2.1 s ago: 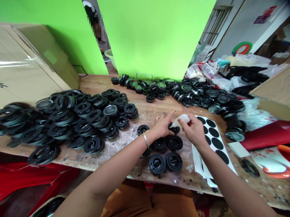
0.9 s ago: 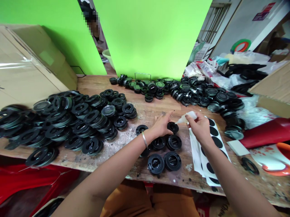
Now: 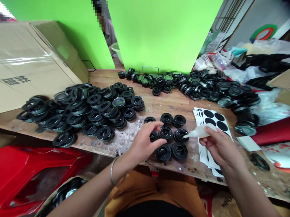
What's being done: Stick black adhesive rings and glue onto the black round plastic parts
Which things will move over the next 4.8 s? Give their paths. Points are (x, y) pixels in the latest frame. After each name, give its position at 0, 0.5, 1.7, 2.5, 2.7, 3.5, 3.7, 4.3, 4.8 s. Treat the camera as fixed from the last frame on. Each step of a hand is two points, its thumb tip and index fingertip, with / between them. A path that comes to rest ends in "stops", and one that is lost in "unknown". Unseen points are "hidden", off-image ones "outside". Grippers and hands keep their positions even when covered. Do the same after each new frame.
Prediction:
small white glue bottle: (202, 131) (193, 142) (165, 142) (174, 153) (168, 155) (200, 143) (213, 147) (233, 156) (224, 152)
black round plastic part: (163, 153) (163, 153) (159, 157) (160, 155) (159, 156) (161, 152) stops
black round plastic part: (179, 151) (179, 151) (179, 151) (179, 151) (179, 151) (179, 151) (179, 151) (194, 156) (193, 157)
left hand: (164, 140)/(164, 125) (166, 162)/(163, 158) (163, 167)/(152, 145) (163, 165)/(152, 144) (162, 165)/(152, 144) (154, 162)/(146, 145) (162, 164)/(161, 151) (195, 171)/(200, 148) (198, 169)/(192, 142)
right hand: (206, 127)/(207, 130) (198, 139)/(199, 140) (162, 143)/(166, 144) (170, 156)/(173, 155) (165, 157)/(167, 156) (203, 141)/(203, 142) (217, 144)/(220, 147) (235, 154)/(235, 155) (224, 151)/(223, 152)

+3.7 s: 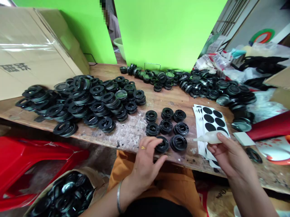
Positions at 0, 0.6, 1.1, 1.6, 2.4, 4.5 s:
small white glue bottle: (212, 137) (230, 146) (221, 143) (226, 151) (216, 138) (180, 176)
black round plastic part: (179, 143) (192, 148) (190, 149) (190, 149) (190, 148) (190, 145)
left hand: (162, 153)/(162, 139) (193, 160)/(199, 139) (197, 160)/(192, 134) (196, 160)/(189, 134) (195, 157)/(188, 134) (188, 173)/(186, 174)
right hand: (216, 134)/(218, 137) (232, 143)/(232, 145) (222, 141)/(221, 143) (223, 151)/(224, 152) (218, 137)/(218, 139) unknown

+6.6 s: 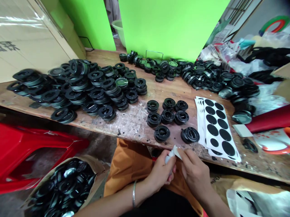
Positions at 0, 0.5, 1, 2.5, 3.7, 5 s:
small white glue bottle: (169, 159) (170, 159) (170, 159) (176, 164) (175, 161) (173, 160)
blade with white card grip: (177, 153) (176, 153) (176, 153) (181, 148) (187, 149) (178, 151)
left hand: (176, 155)/(175, 159) (177, 157)/(176, 160) (175, 160)/(176, 155) (177, 158)/(177, 161) (175, 162)/(177, 159) (181, 164)/(177, 165)
right hand: (182, 157)/(178, 149) (181, 159)/(177, 150) (181, 157)/(177, 149) (185, 153)/(179, 147) (191, 151)/(185, 148) (182, 158)/(178, 152)

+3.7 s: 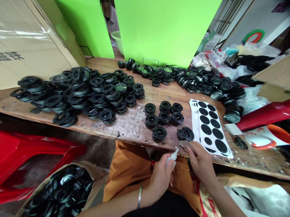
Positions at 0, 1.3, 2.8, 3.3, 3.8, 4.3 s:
small white glue bottle: (172, 159) (170, 159) (170, 159) (169, 160) (172, 159) (186, 161)
blade with white card grip: (183, 146) (175, 150) (175, 146) (193, 148) (204, 153) hidden
left hand: (172, 160)/(175, 158) (178, 161)/(175, 163) (175, 159)/(171, 162) (174, 163)/(171, 160) (179, 161)/(176, 161) (190, 159)/(189, 157)
right hand: (186, 148)/(181, 147) (179, 155)/(175, 150) (179, 154)/(174, 145) (194, 148)/(191, 144) (208, 149)/(205, 146) (239, 180)/(242, 175)

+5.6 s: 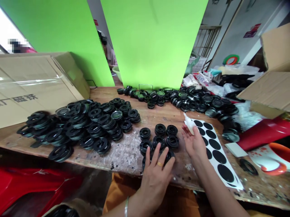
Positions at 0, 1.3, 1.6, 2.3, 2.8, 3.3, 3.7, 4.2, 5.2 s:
small white glue bottle: (190, 124) (179, 121) (179, 119) (201, 117) (197, 117) (196, 117) (196, 114) (203, 123) (189, 119)
black round plastic part: hidden (150, 104) (150, 103) (181, 128) (182, 134) stops
black round plastic part: hidden hidden (154, 99) (161, 116) (166, 120) (171, 129) stops
black round plastic part: hidden hidden (154, 94) (165, 110) (165, 110) (173, 119) (181, 127) stops
left hand: (170, 171)/(175, 158) (156, 95)/(147, 93) (159, 94)/(155, 94) (185, 124)/(176, 126) (165, 119)/(164, 117) unknown
right hand: (193, 126)/(189, 125) (181, 121)/(178, 122) (181, 120)/(178, 120) (204, 119)/(199, 118) (201, 118)/(197, 118) (199, 117)/(196, 120) (199, 115)/(199, 118) (207, 119)/(204, 126) (188, 116)/(191, 122)

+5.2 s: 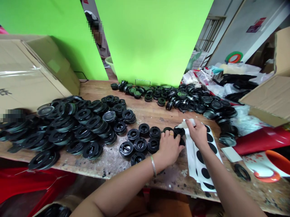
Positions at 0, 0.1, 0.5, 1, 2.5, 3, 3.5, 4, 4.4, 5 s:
small white glue bottle: (188, 124) (187, 124) (188, 122) (195, 124) (191, 135) (186, 136) (195, 137) (189, 141) (188, 135) (174, 125)
left hand: (184, 146)/(179, 137) (184, 146)/(179, 137) (186, 147)/(179, 137) (185, 147)/(179, 135) (180, 167)/(181, 149) (182, 165)/(181, 148) (185, 166)/(181, 149) (176, 163)/(175, 148) (167, 150)/(167, 138) (168, 148)/(168, 136)
right hand: (187, 120)/(190, 127) (187, 120)/(190, 127) (187, 119)/(191, 126) (193, 122)/(198, 128) (194, 130)/(195, 137) (184, 133)/(192, 141) (192, 134)/(202, 142) (185, 139)/(196, 147) (191, 128)/(193, 135) (172, 121)/(177, 128)

